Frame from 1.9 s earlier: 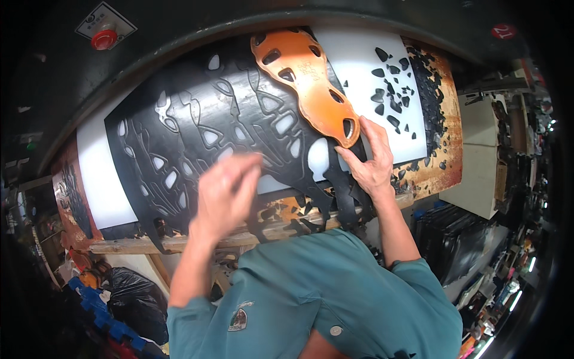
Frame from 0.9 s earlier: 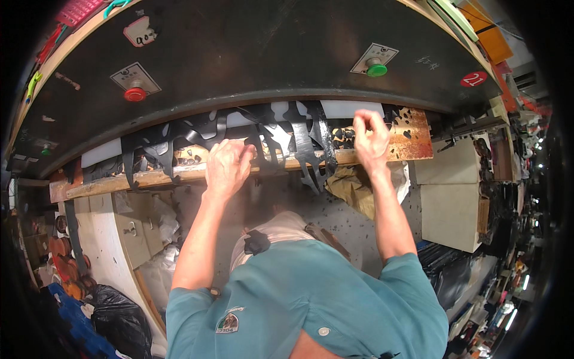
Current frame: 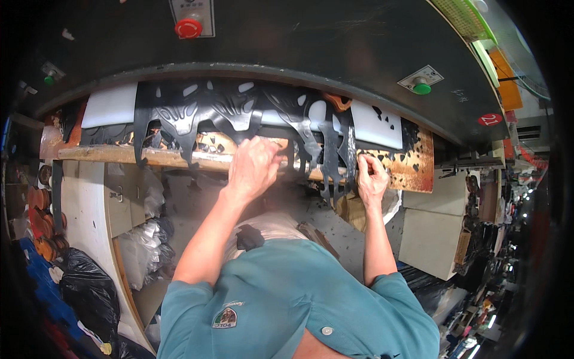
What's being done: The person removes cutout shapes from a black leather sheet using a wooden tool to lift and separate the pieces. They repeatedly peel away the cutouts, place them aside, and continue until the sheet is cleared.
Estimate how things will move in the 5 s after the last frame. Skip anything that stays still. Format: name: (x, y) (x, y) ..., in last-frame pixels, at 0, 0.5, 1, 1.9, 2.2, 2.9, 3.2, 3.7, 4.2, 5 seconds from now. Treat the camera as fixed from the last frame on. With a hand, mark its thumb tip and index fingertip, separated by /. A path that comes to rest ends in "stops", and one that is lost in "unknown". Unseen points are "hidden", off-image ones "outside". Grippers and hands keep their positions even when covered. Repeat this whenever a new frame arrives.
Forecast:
orange wooden cutting die: (337, 101) (328, 77) (320, 67) (429, 77) (408, 76) (389, 115) (346, 85) stops
bunch of black leather cutouts: hidden hidden hidden (380, 72) (382, 49) (289, 60) (300, 60) (328, 45) stops
left hand: (276, 159)/(274, 153) (267, 173)/(278, 172) (284, 55)/(280, 40) (307, 36)/(296, 44) (378, 61)/(367, 49) (282, 51)/(281, 57) (298, 65)/(296, 67) (315, 71)/(314, 41) (322, 56)/(312, 47) (250, 17)/(262, 25)
right hand: (361, 158)/(360, 157) (319, 79)/(343, 59) (301, 69)/(324, 47) (424, 81)/(439, 66) (397, 93)/(412, 64) (377, 117)/(394, 99) (345, 63)/(360, 42) (343, 47)/(330, 55) (334, 56)/(317, 60) (354, 49)/(334, 56)

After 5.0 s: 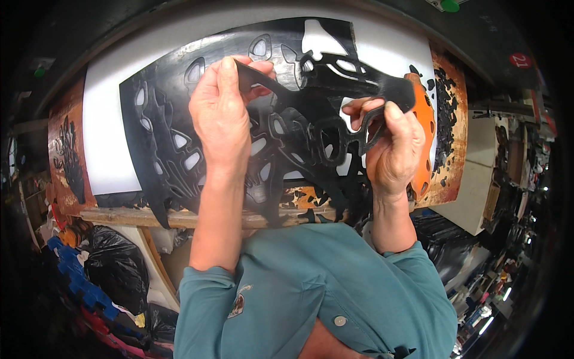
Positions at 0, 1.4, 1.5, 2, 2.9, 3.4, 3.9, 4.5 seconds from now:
black leather sheet with holes: (256, 121) (256, 121) (256, 121) (243, 127) (202, 138) (202, 137) (210, 135) (214, 131)
bunch of black leather cutouts: (354, 90) (379, 90) (383, 74) (193, 174) (188, 176) (181, 172) (191, 168) (193, 174)
left hand: (229, 51)/(251, 51) (159, 195)/(159, 183) (167, 217)/(168, 206) (199, 213)/(208, 210) (216, 186)/(194, 189) (194, 177)/(191, 183) (159, 187)/(181, 181) (198, 178)/(198, 184)
right hand: (394, 103)/(365, 110) (391, 75)/(389, 67) (402, 47)/(390, 30) (211, 192)/(189, 188) (196, 161)/(205, 178) (197, 168)/(201, 181) (209, 151)/(202, 171) (204, 171)/(208, 182)

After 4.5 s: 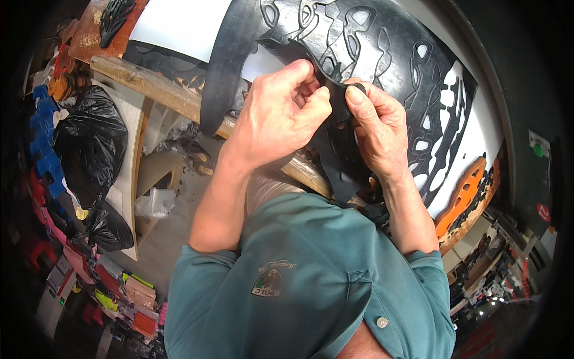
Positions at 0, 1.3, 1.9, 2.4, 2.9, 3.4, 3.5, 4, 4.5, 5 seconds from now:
black leather sheet with holes: (377, 67) (337, 94) (326, 91) (334, 69) (337, 54) (333, 51) (331, 60) (351, 81) (350, 86) (357, 91)
bunch of black leather cutouts: (330, 81) (513, 124) (361, 114) (368, 111) (381, 96) (396, 109) (414, 103) (533, 148) (410, 125) (407, 126)
left hand: (323, 89)/(313, 94) (182, 69)/(193, 79) (308, 155)/(315, 157) (313, 152)/(308, 168) (404, 140)/(377, 128) (364, 106)/(358, 118) (327, 86)/(336, 102) (182, 64)/(206, 76) (349, 157)/(345, 149) (375, 161)/(374, 163)
right hand: (350, 89)/(335, 102) (527, 142)/(520, 133) (346, 179)/(352, 157) (398, 128)/(387, 139) (422, 127)/(398, 129) (435, 123)/(413, 126) (460, 125)/(444, 122) (547, 191)/(547, 178) (391, 174)/(401, 159) (394, 185)/(399, 160)

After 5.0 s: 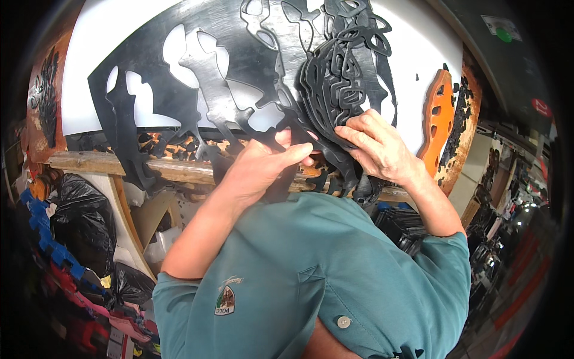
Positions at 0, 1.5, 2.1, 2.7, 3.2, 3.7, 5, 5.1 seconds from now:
black leather sheet with holes: (256, 81) (237, 69) (235, 76) (233, 75) (229, 72) (230, 71) (201, 91) (201, 91)
bunch of black leather cutouts: (336, 85) (332, 66) (323, 69) (321, 60) (317, 58) (343, 59) (56, 168) (73, 170)
left hand: (307, 144)/(313, 143) (339, 130)/(309, 128) (317, 121)/(319, 114) (314, 111)/(308, 110) (296, 101)/(309, 104) (287, 106)/(290, 98) (119, 130)/(163, 94) (87, 146)/(119, 116)
right hand: (351, 154)/(339, 128) (375, 90)/(339, 93) (346, 101)/(333, 105) (340, 98)/(331, 96) (335, 101)/(327, 96) (392, 58)/(366, 66) (200, 175)/(131, 153) (196, 161)/(156, 137)

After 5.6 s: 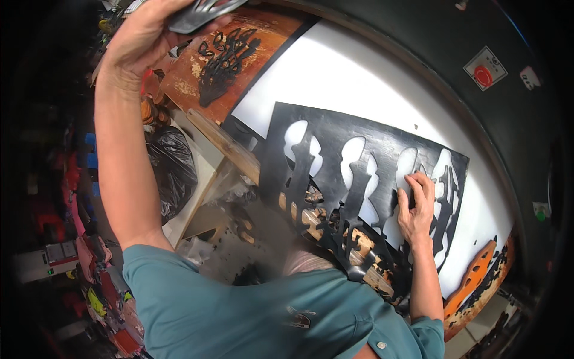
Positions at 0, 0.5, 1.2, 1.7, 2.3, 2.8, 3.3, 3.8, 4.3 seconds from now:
black leather sheet with holes: (363, 184) (363, 184) (359, 192) (371, 231) (358, 274) (333, 309) outside outside outside
bunch of black leather cutouts: (206, 11) (228, 70) (216, 71) hidden hidden hidden hidden hidden hidden
left hand: outside/(221, 2) (206, 83)/(209, 88) (306, 125)/(296, 100) (293, 169)/(288, 162) (325, 228)/(328, 227) (338, 286)/(344, 291) outside outside outside
right hand: (403, 195)/(408, 180) (408, 200)/(410, 187) (419, 172)/(437, 153) (394, 228)/(421, 211) (388, 299)/(392, 298) (311, 335)/(310, 334) outside outside outside

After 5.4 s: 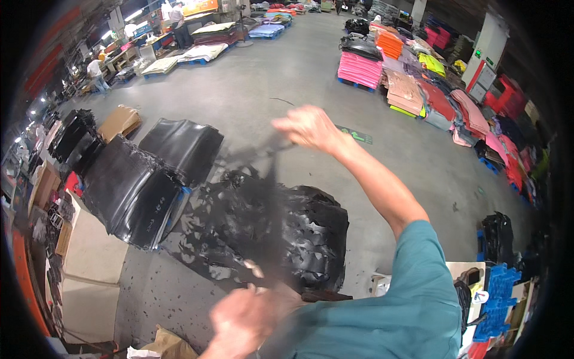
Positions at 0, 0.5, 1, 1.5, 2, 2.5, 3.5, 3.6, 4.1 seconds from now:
black leather sheet with holes: (251, 220) (271, 221) stops
uncut black leather sheet: (127, 184) (127, 184) (127, 184) (127, 184) (119, 194) (114, 186) (78, 163) (75, 162) (73, 159)
left hand: (266, 302)/(265, 303) (274, 290)/(274, 286) (124, 293)/(128, 290) (129, 293)/(132, 292) (114, 238)/(118, 240) (105, 213)/(108, 214) (71, 196)/(73, 195) (65, 196)/(67, 193) (51, 190)/(51, 176)
right hand: (286, 139)/(279, 128) (329, 268)/(329, 266) (233, 286)/(236, 282) (181, 246)/(188, 250) (144, 186)/(147, 188) (133, 174)/(142, 183) (62, 184)/(68, 191) (56, 180)/(61, 185) (44, 166)/(45, 171)

